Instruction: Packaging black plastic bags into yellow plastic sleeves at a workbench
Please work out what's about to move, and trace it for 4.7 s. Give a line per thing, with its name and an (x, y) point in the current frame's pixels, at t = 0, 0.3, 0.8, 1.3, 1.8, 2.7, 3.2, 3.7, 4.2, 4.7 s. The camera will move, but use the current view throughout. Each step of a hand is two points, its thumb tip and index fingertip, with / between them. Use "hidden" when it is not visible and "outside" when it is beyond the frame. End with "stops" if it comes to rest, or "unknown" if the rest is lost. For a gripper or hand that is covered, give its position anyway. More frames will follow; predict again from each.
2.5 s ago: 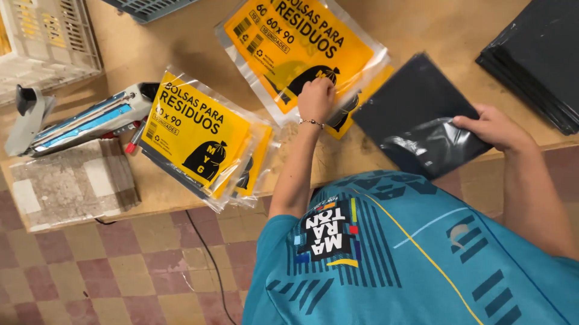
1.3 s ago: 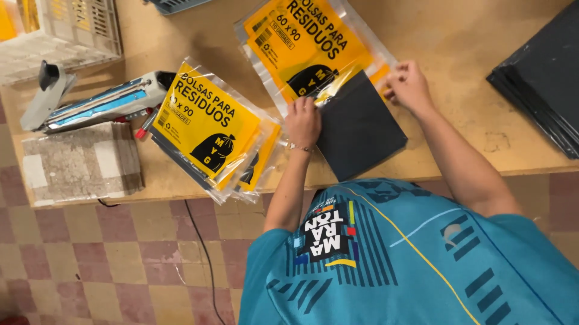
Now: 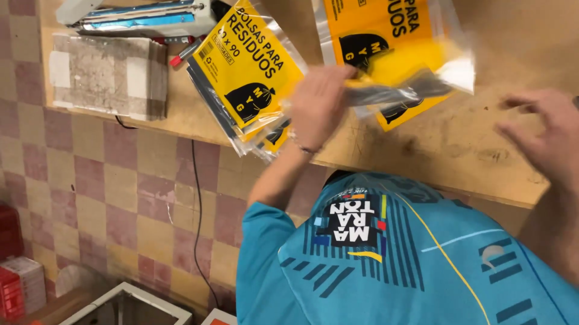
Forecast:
yellow printed plastic sleeve: (398, 74) (246, 41) (251, 74) stops
folded black plastic bags: hidden hidden outside (562, 130) (570, 124) (521, 128) (439, 115) (420, 114) (420, 114) hidden
yellow printed plastic sleeve: (380, 27) (380, 27) (380, 27) (383, 15) (378, 21) (383, 18) (385, 14) (379, 16) (397, 100) (432, 93)
left hand: (342, 79)/(351, 72) (207, 63)/(209, 53) (278, 105)/(271, 93) (374, 81)/(378, 69) (372, 82)/(373, 70) (389, 67)/(389, 72) (406, 75)/(399, 59) (354, 81)/(357, 67) (356, 161)/(354, 157) (375, 114)/(390, 99)
right hand: (502, 127)/(513, 106) outside outside (425, 153)/(438, 130) (440, 138)/(475, 88) (526, 144)/(527, 129) (430, 134)/(436, 122) (433, 67)/(443, 62) (446, 151)/(450, 160) (459, 144)/(450, 141)

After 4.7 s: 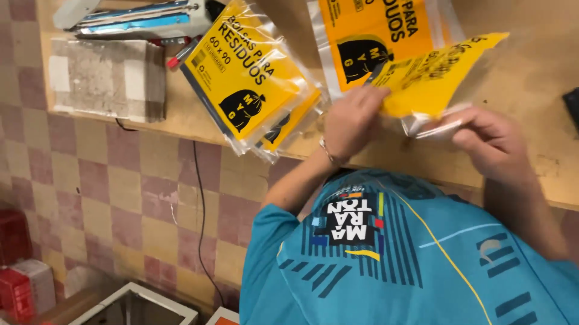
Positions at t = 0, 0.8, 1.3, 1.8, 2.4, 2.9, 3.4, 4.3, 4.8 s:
yellow printed plastic sleeve: (425, 81) (236, 79) (244, 74) stops
folded black plastic bags: hidden outside outside (470, 129) (558, 123) (485, 129) (469, 130) (409, 112) (407, 112)
yellow printed plastic sleeve: (375, 32) (375, 32) (375, 32) (375, 32) (375, 32) (376, 17) (388, 8) (374, 9) (375, 19)
left hand: (369, 106)/(383, 89) (266, 108)/(257, 101) (311, 100)/(306, 91) (409, 115)/(420, 94) (459, 132)/(460, 132) (377, 78)/(373, 67) (389, 57)/(382, 64) (395, 56)/(392, 47) (397, 64)/(398, 61)
right hand: (453, 133)/(444, 130) outside outside (437, 156)/(434, 161) (561, 136)/outside (509, 142)/(522, 131) (498, 148)/(508, 133) (437, 115)/(436, 103) (428, 109)/(425, 89)

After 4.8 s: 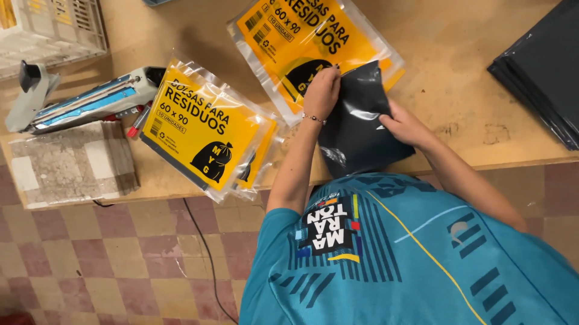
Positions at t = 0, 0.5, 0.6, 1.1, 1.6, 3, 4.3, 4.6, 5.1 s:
yellow printed plastic sleeve: (306, 50) (300, 53) (302, 55) (303, 55) (314, 60) (135, 90) (190, 132) stops
yellow printed plastic sleeve: hidden hidden hidden hidden hidden (309, 66) (310, 46) stops
left hand: (340, 80)/(340, 77) (298, 115)/(291, 103) (297, 120)/(294, 112) (304, 123)/(301, 114) (312, 133)/(309, 127) (131, 132)/(134, 129) (326, 92)/(321, 91) (327, 85)/(324, 90) (341, 81)/(337, 86)
right hand: (380, 115)/(371, 97) (374, 64)/(376, 68) (379, 67)/(377, 71) (370, 58)/(372, 55) (387, 89)/(396, 89) (528, 102)/(546, 83) (444, 131)/(487, 116) (443, 133)/(461, 127) (456, 124)/(453, 112)

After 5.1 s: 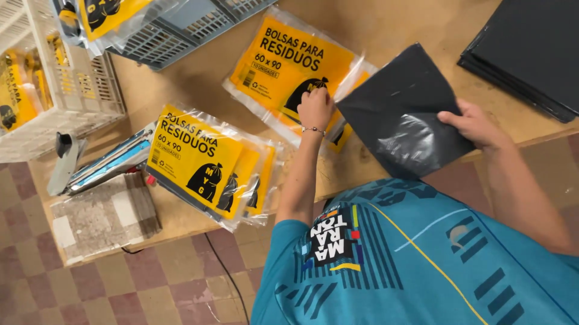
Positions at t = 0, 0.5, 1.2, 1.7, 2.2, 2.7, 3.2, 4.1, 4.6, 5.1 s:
folded black plastic bags: (407, 113) (359, 129) (361, 143) (310, 130) hidden hidden hidden hidden hidden hidden
yellow printed plastic sleeve: (289, 74) (290, 71) (325, 90) (341, 129) (156, 150) (195, 153) stops
folded black plastic bags: hidden hidden hidden hidden hidden (550, 57) (462, 90) (418, 120) (411, 110) (403, 104)
yellow printed plastic sleeve: hidden hidden (254, 86) (254, 86) (254, 86) (254, 86) (289, 80) (293, 73) stops
left hand: (326, 98)/(323, 103) (328, 98)/(325, 99) (316, 162)/(317, 157) (349, 164)/(334, 142) (141, 180)/(143, 171) (228, 172)/(214, 172) (304, 128)/(306, 126) (321, 99)/(323, 104) (331, 104)/(328, 109) (340, 94)/(331, 99)
right hand: (439, 115)/(435, 105) (374, 128)/(372, 118) (389, 112)/(399, 122) (390, 155)/(392, 167) unknown

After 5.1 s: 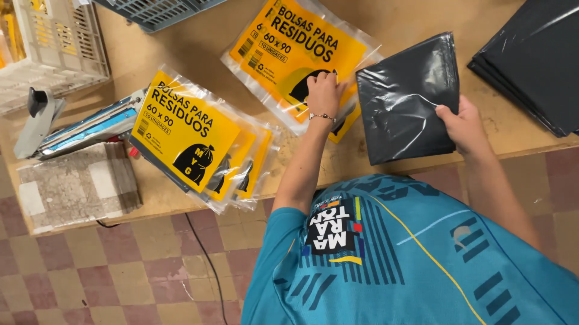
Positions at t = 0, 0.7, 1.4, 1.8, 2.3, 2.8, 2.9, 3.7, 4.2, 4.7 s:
folded black plastic bags: (409, 99) (404, 96) (349, 133) (349, 133) (291, 126) hidden hidden hidden hidden hidden
yellow printed plastic sleeve: (300, 56) (299, 58) (292, 58) (318, 77) (345, 121) (183, 123) (162, 108) (188, 128) stops
yellow printed plastic sleeve: hidden hidden hidden (290, 72) (290, 72) (290, 72) (290, 72) (295, 59) (293, 56) (300, 58)
left hand: (343, 82)/(333, 86) (336, 77)/(333, 83) (321, 100)/(321, 98) (305, 147)/(305, 139) (334, 165)/(322, 142) (153, 139)/(145, 141) (149, 150)/(152, 140) (321, 113)/(314, 98) (318, 90)/(314, 98) (327, 94)/(327, 100)
right hand: (439, 108)/(438, 96) (431, 104)/(431, 93) (363, 80)/(370, 74) (381, 105)/(392, 114) (379, 150)/(382, 159) unknown

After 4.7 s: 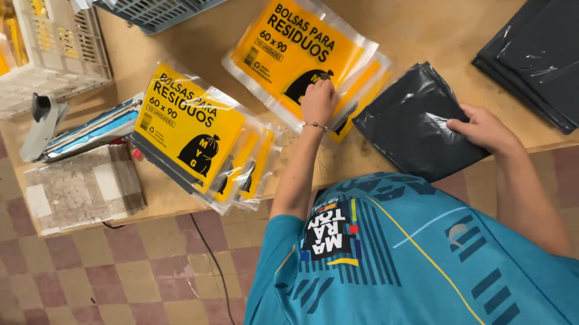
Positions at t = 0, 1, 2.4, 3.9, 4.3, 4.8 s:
folded black plastic bags: (421, 124) (356, 125) (205, 139) hidden hidden hidden
yellow printed plastic sleeve: (300, 56) (293, 57) (182, 122) stops
folded black plastic bags: hidden hidden hidden (433, 103) (433, 104) (443, 110)
left hand: (329, 92)/(328, 98) (330, 94)/(330, 93) (159, 135)/(163, 126) (370, 126)/(356, 116) (368, 122)/(364, 122) (393, 116)/(374, 103)
right hand: (448, 123)/(444, 117) (368, 73)/(375, 66) (462, 91)/(471, 65) (437, 149)/(455, 141) (464, 147)/(471, 145) (462, 155)/(479, 152)

